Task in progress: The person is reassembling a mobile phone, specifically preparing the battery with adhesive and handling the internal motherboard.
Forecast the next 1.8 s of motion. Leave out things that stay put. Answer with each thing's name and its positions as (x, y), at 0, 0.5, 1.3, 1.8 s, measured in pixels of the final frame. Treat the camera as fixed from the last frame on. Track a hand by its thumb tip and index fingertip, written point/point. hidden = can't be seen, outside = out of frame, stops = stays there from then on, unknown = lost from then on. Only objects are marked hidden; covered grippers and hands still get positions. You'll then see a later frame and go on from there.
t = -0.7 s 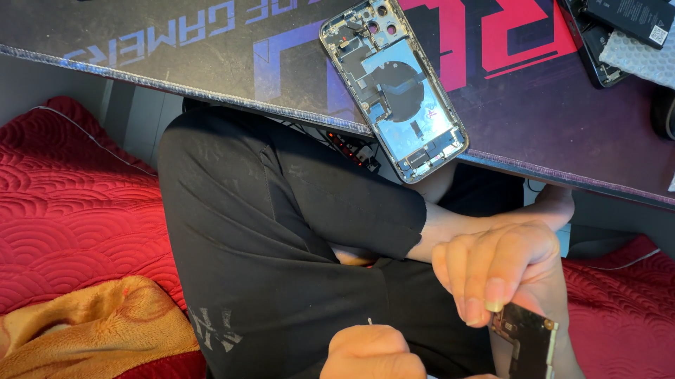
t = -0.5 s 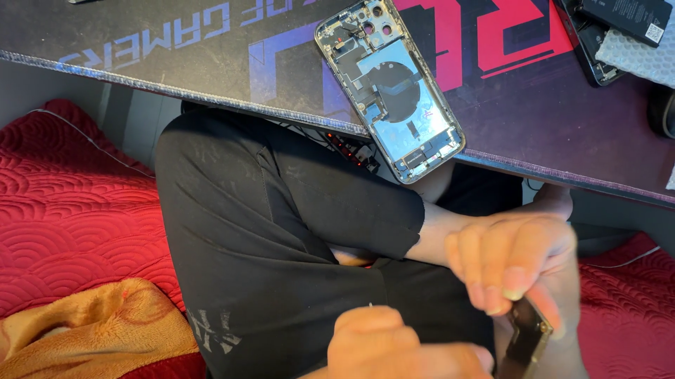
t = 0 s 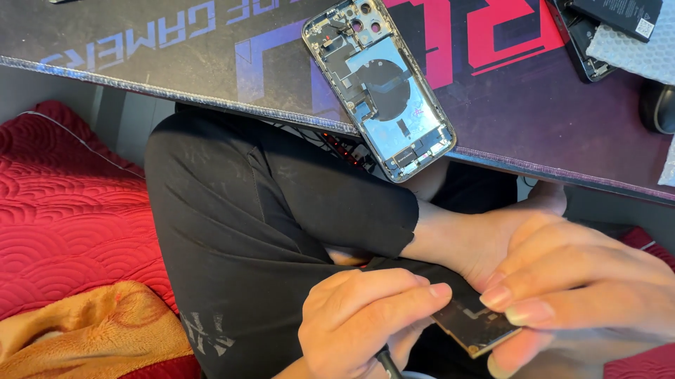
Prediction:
phone motherboard: (466, 312) (464, 290) (485, 313) (485, 304)
small black screwdriver: (388, 363) (370, 355) (387, 369) (404, 378)
left hand: (448, 309)/(441, 295) (465, 341)/(421, 275) (479, 376)/(429, 371) (509, 364)/(468, 295)
right hand: (500, 368)/(528, 312) (473, 316)/(497, 264) (528, 340)/(506, 257) (520, 310)/(510, 249)

